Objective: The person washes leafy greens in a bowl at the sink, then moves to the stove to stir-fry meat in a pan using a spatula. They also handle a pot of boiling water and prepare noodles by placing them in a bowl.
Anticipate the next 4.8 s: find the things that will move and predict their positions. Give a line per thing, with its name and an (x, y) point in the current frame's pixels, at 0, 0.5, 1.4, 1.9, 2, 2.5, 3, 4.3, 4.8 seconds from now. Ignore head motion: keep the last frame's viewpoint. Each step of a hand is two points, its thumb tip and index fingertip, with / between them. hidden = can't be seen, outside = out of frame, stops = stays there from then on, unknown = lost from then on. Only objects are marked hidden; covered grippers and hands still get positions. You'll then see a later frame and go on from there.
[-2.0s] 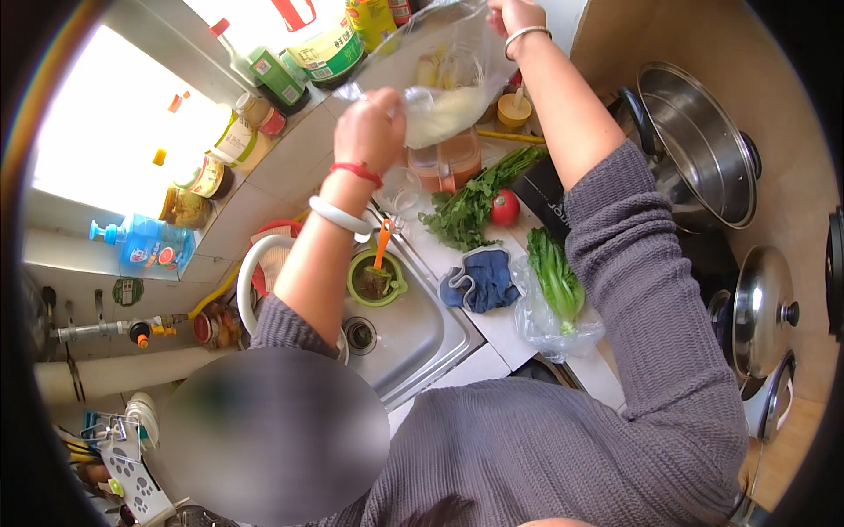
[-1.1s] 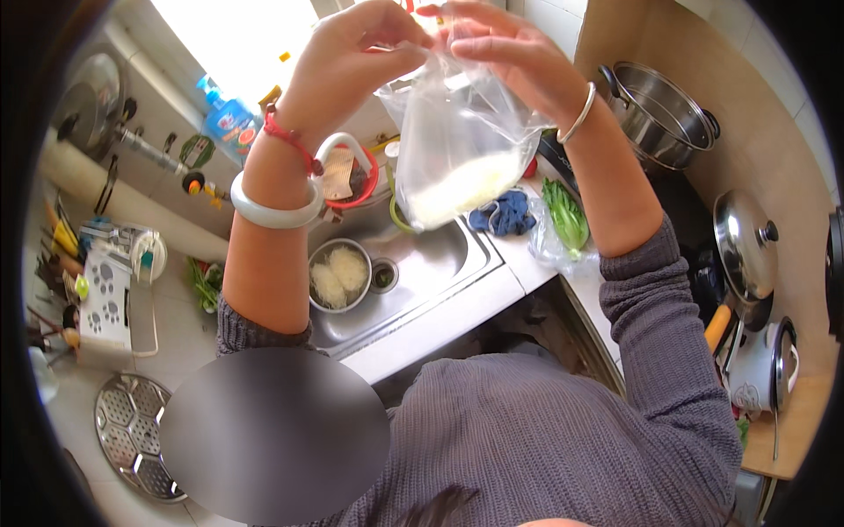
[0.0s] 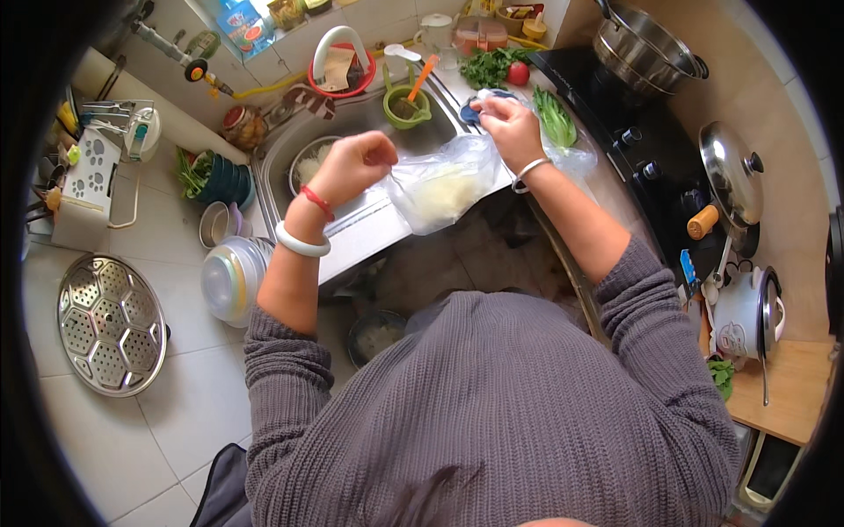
clear plastic bag of noodles: (442, 184) (441, 185) (457, 186) (475, 214) (495, 223) (542, 229) (505, 240) (469, 305) (490, 297)
left hand: (388, 170)/(392, 161) (419, 145)/(426, 133) (362, 229)/(354, 222) (440, 117)/(444, 113) (471, 131)/(482, 120) (498, 177)/(499, 165) (530, 174)/(525, 194) (489, 289)/(490, 274) (486, 321)/(478, 269)
right hand: (482, 118)/(474, 105) (483, 123)/(469, 114) (512, 106)/(509, 109) (435, 174)/(423, 141) (471, 140)/(460, 144) (542, 158)/(530, 172) (536, 187)/(538, 177) (479, 301)/(481, 264) (497, 279)/(489, 276)

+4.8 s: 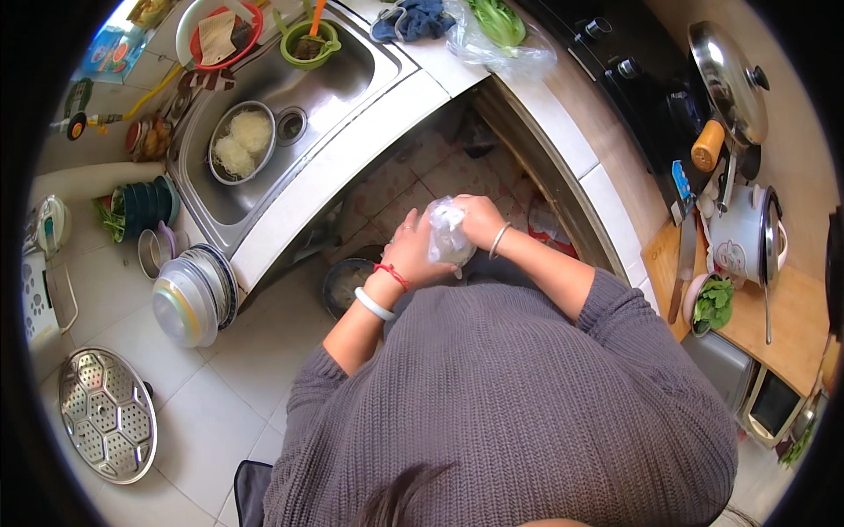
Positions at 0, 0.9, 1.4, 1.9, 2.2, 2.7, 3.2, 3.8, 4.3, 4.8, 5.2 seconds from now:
metal bowl of noodles: (243, 142) (243, 142) (243, 142) (243, 142) (243, 142) (238, 143) (253, 148) (231, 121) stops
blue cloth: (411, 18) (411, 18) (411, 18) (411, 18) (411, 18) (411, 18) (411, 18) (411, 18) (408, 27) (406, 30) (364, 40)
left hand: (450, 267)/(428, 208) (372, 174)/(363, 171) (388, 169)/(377, 160) (357, 207)/(359, 192) (292, 149)/(287, 135) (264, 162)/(266, 166) (284, 174)/(289, 171) (291, 100)/(299, 98) (362, 67)/(374, 42) (399, 42)/(405, 27) (353, 34)/(348, 31)
right hand: (453, 215)/(444, 212) (487, 228)/(486, 226) (457, 211)/(455, 209) (397, 155)/(390, 153) (349, 133)/(346, 134) (319, 10)/(323, 12) outside (325, 52)/(323, 53) (404, 66)/(388, 46) (467, 108)/(462, 102) (474, 107)/(465, 103)

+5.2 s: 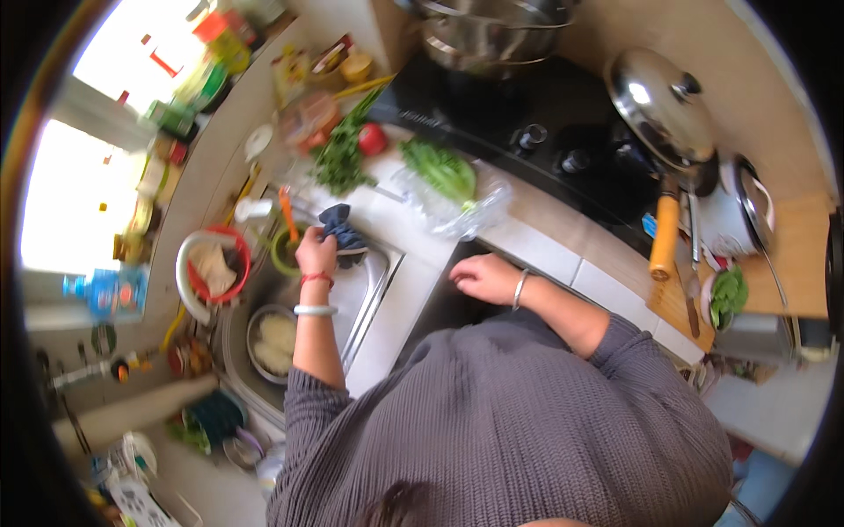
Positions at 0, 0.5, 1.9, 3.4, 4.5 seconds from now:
blue cloth: (340, 229) (354, 202) stops
steel lid with black knob: (661, 105) (661, 105) outside outside outside
wire skimmer ladle: (694, 221) (694, 221) (696, 183) (711, 199) (700, 157)
left hand: (330, 235)/(324, 231) (512, 149)/(518, 120) outside (667, 232)/(660, 240) (651, 216)/(647, 226)
right hand: (463, 282)/(453, 278) (558, 248)/(551, 222) (706, 258)/(716, 237) (745, 275)/(747, 248) (729, 207)/(720, 200)

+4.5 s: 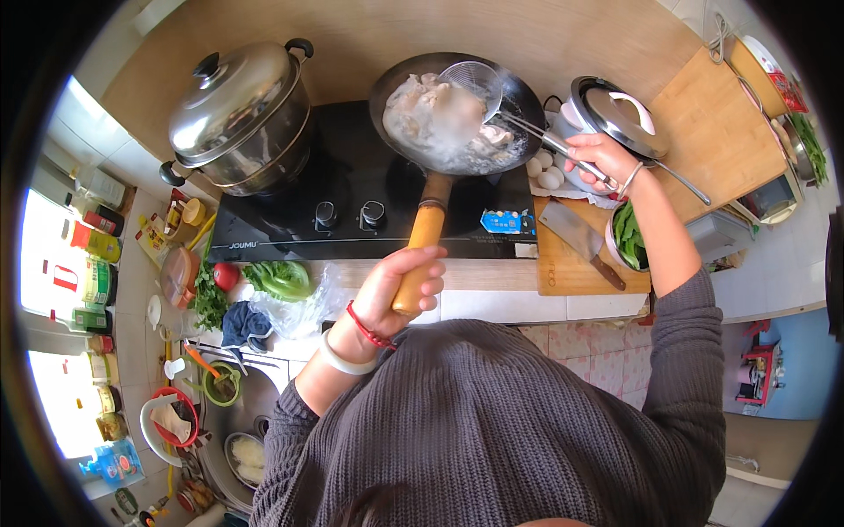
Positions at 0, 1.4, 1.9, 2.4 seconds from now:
wire skimmer ladle: (514, 119) (566, 159) (500, 166) (506, 149)
right hand: (571, 153)/(560, 150) (656, 257)/(650, 215) (611, 241)/(595, 198) (582, 220)/(575, 184)

